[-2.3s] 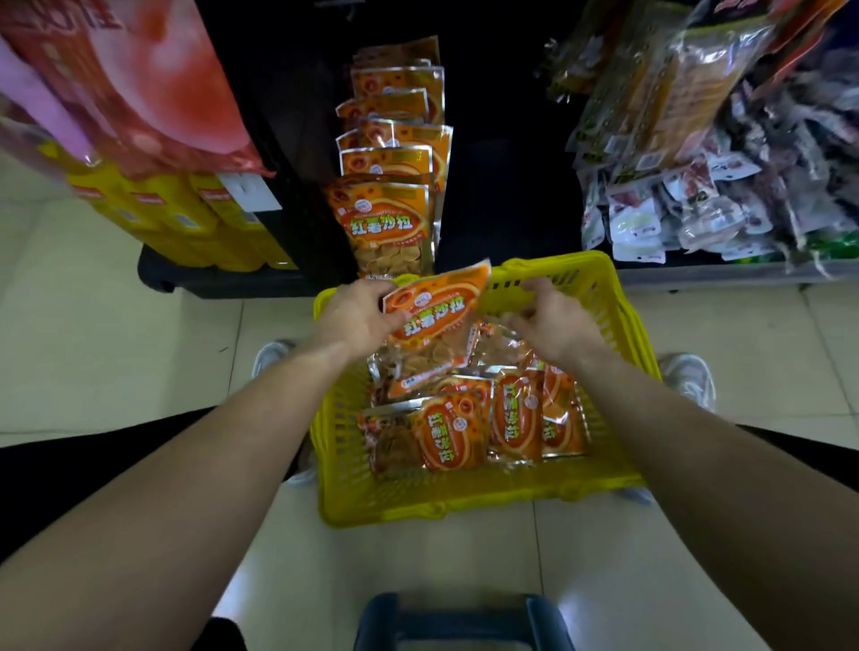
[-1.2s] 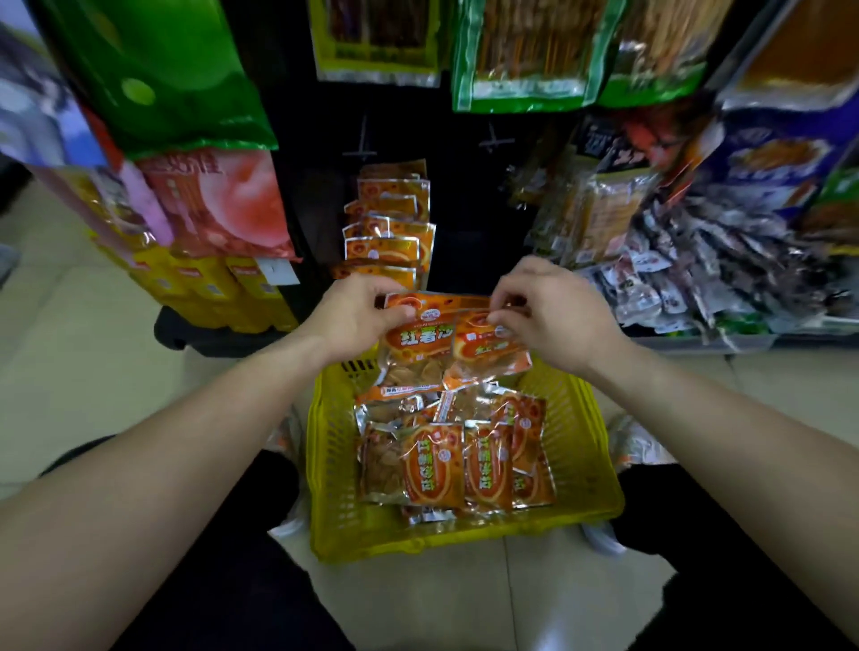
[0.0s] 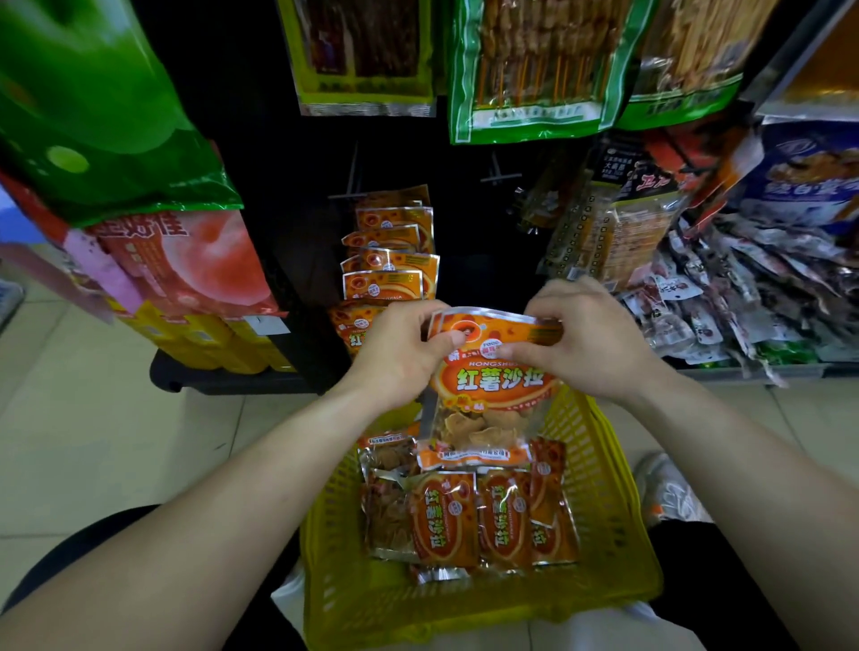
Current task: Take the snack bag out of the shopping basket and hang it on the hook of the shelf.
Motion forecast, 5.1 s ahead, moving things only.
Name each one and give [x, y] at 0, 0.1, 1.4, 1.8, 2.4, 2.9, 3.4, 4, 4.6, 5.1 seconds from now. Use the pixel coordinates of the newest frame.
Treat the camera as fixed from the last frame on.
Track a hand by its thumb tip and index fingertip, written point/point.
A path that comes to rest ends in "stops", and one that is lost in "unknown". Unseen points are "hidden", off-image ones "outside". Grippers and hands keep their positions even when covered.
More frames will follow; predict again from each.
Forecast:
orange snack bag: [486, 387] [481, 380] [467, 375] [472, 380] [496, 280] [468, 239] [468, 229] [470, 226] [470, 238] [470, 238]
left hand: [463, 330]/[464, 324] [454, 328]/[457, 319] [450, 330]/[443, 340] [462, 335]/[458, 335] [470, 323]/[460, 301] [492, 294]/[474, 260] [480, 277]/[469, 239] [500, 263]/[496, 236] [447, 490]/[443, 448] [437, 485]/[425, 470]
right hand: [497, 351]/[522, 339] [515, 344]/[524, 331] [513, 349]/[530, 351] [495, 342]/[504, 343] [524, 253]/[509, 240] [484, 208]/[478, 202] [497, 223]/[493, 193] [543, 295]/[540, 269] [518, 480]/[522, 454] [515, 487]/[506, 474]

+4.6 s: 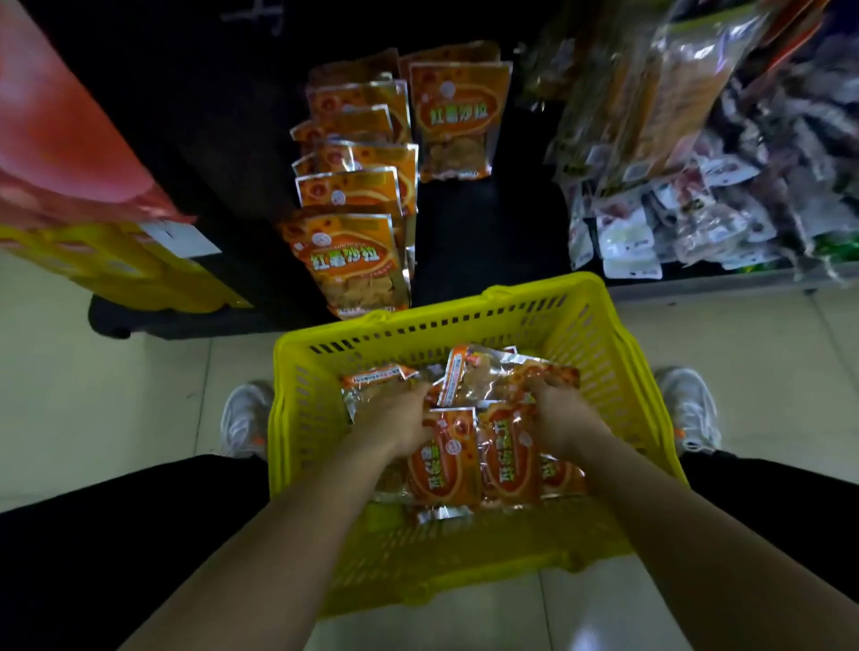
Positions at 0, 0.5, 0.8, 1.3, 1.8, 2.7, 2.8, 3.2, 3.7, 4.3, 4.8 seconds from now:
orange snack bag: [506, 454] [504, 450] [526, 413] [655, 332] [516, 359] [451, 329] [448, 338] [440, 335] [450, 338] stops
orange snack bag: [432, 458] [426, 454] [419, 427] [354, 332] [430, 265] hidden hidden hidden hidden hidden hidden
left hand: [443, 431]/[436, 385] [431, 426]/[418, 410] [419, 402]/[411, 383] [347, 273]/[345, 286] [436, 238]/[477, 270] [405, 278]/[415, 249] [402, 278]/[414, 252] [387, 259]/[406, 248] [390, 270]/[414, 257] [377, 240]/[399, 246] [381, 239]/[403, 242]
right hand: [524, 415]/[528, 386] [520, 423]/[510, 409] [531, 381]/[522, 373] [622, 245]/[591, 233] [498, 254]/[514, 243] [515, 212]/[522, 227] [513, 222]/[525, 232] [504, 226]/[519, 229] [494, 223]/[520, 240] [481, 243]/[508, 247] [479, 247]/[479, 260]

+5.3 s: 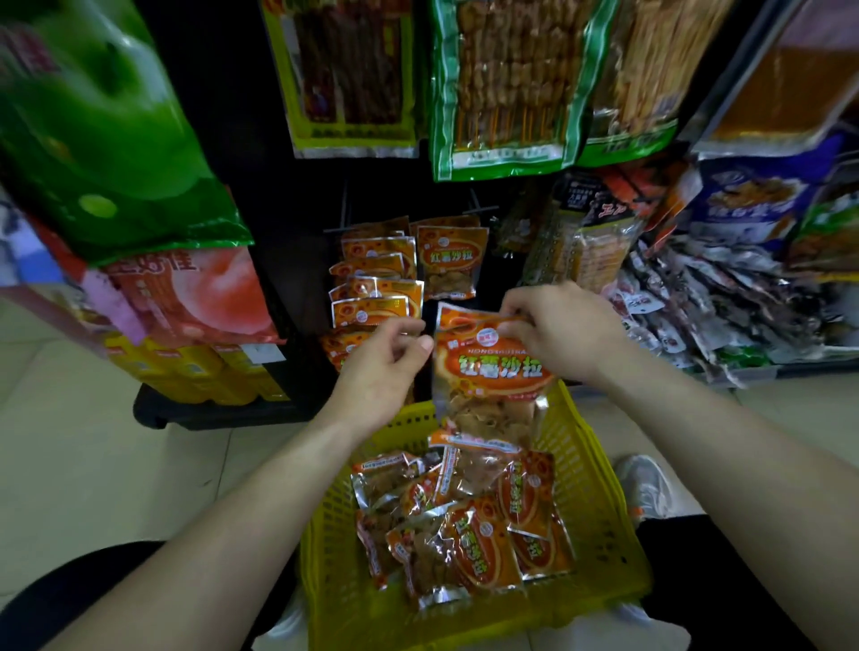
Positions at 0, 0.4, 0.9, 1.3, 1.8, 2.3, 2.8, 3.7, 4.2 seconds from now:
orange snack bag: [491, 376] [484, 296] [458, 287] [450, 273] stops
orange snack bag: [499, 486] [499, 486] [499, 486] [499, 486] [499, 486] [499, 486] [476, 473] [537, 453] [508, 435]
orange snack bag: hidden hidden hidden hidden hidden hidden hidden [421, 435] [447, 390]
left hand: [426, 336]/[429, 325] [448, 326]/[451, 316] [459, 312]/[459, 293] [462, 305]/[456, 281] [468, 304]/[468, 278] [456, 438]/[449, 405] [447, 479]/[438, 455] [414, 411]/[408, 408] [451, 361]/[455, 363]
right hand: [495, 324]/[509, 327] [486, 256]/[489, 253] [455, 251]/[457, 248] [465, 246]/[467, 220] [495, 280]/[495, 257] [526, 441]/[527, 418] [516, 472]/[516, 447] [543, 419]/[534, 413] [496, 400]/[503, 352]

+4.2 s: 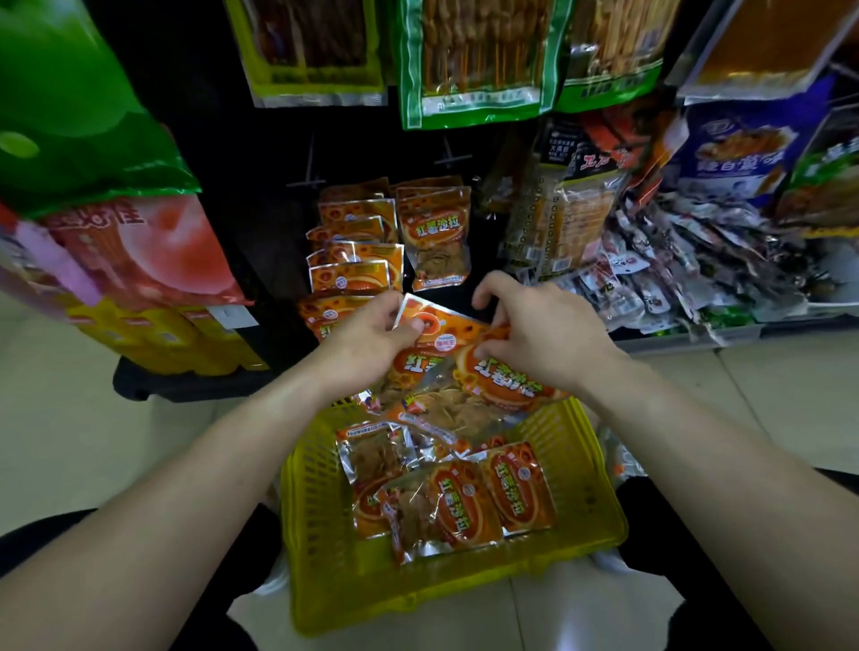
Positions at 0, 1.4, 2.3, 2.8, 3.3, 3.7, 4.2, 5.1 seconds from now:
orange snack bag: [481, 389] [460, 348] [436, 336] [432, 338] [430, 358] [424, 349] [473, 265] [438, 252]
orange snack bag: [419, 346] [409, 287] hidden hidden hidden hidden hidden hidden
left hand: [422, 317]/[426, 319] [420, 312]/[422, 285] [403, 279]/[410, 264] [403, 281]/[410, 266] [416, 300]/[420, 294] [405, 293]/[409, 290] [392, 305]/[389, 291] [450, 299]/[445, 261]
right hand: [468, 355]/[474, 307] [474, 295]/[484, 299] [477, 293]/[477, 284] [474, 296]/[476, 290] [451, 311]/[456, 316] [439, 305]/[448, 313] [476, 221]/[479, 218] [447, 224]/[446, 205]

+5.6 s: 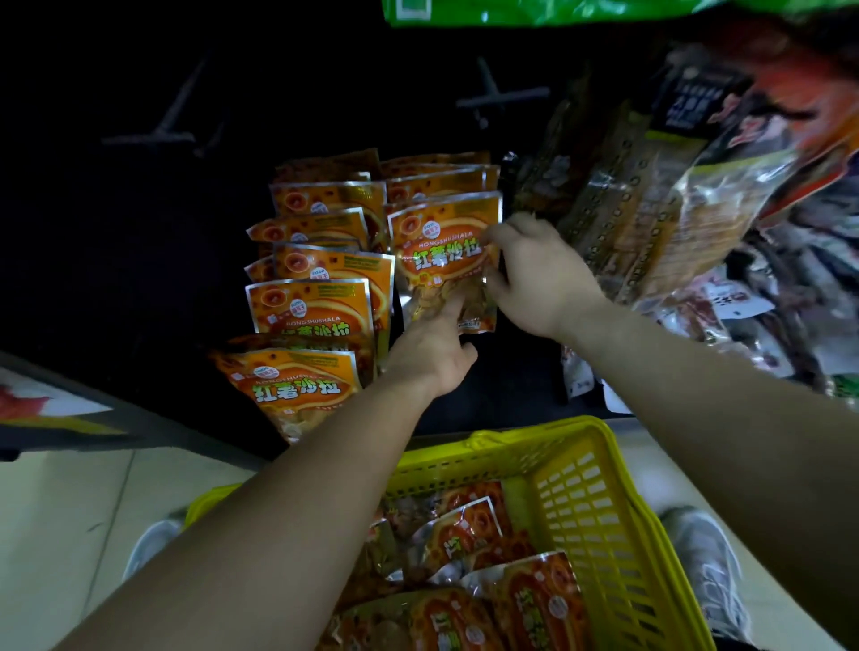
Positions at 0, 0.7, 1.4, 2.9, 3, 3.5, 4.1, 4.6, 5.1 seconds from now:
orange snack bag: [534, 604] [534, 604] [533, 626] [479, 610] [481, 564] [509, 602] [446, 540] [458, 577] [437, 568]
orange snack bag: [423, 624] [423, 624] [431, 640] [350, 537] [380, 477] [422, 414] [361, 364] hidden hidden
left hand: [468, 342]/[461, 284] [415, 591]/[400, 512] [427, 579]/[423, 584] [335, 538]/[360, 618] [352, 493]/[377, 533] [455, 513]/[450, 469] [363, 439]/[378, 417] [369, 420]/[396, 425] [346, 398]/[367, 374]
right hand: [491, 266]/[486, 233] [535, 576]/[530, 531] [549, 600]/[536, 573] [529, 564]/[579, 556] [517, 519]/[594, 487] [463, 498]/[557, 462] [528, 453]/[542, 442] [502, 459]/[569, 464] [542, 431]/[557, 423]

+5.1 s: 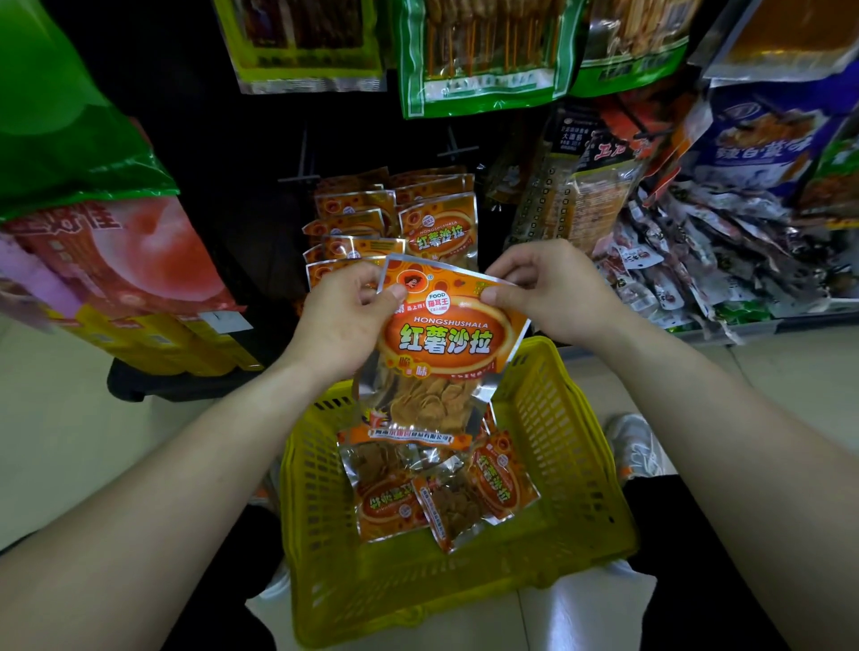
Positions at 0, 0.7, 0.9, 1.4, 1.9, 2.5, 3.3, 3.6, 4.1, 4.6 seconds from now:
orange snack bag: [440, 352] [432, 348] [432, 338] [447, 354] [473, 274] [449, 270] [449, 300] stops
left hand: [401, 279]/[407, 274] [392, 274]/[400, 275] [396, 279]/[401, 280] [422, 291]/[422, 302] [400, 313]/[399, 302] [454, 303]/[450, 281] [452, 312]/[446, 290] [434, 375]/[431, 355] [426, 460]/[423, 443] [468, 458]/[451, 425]
right hand: [480, 291]/[484, 286] [493, 288]/[488, 286] [497, 292]/[488, 290] [467, 307]/[478, 305] [472, 234]/[476, 224] [447, 232]/[450, 225] [471, 255]/[475, 228] [502, 333]/[502, 311] [493, 447]/[501, 421] [496, 455]/[504, 458]

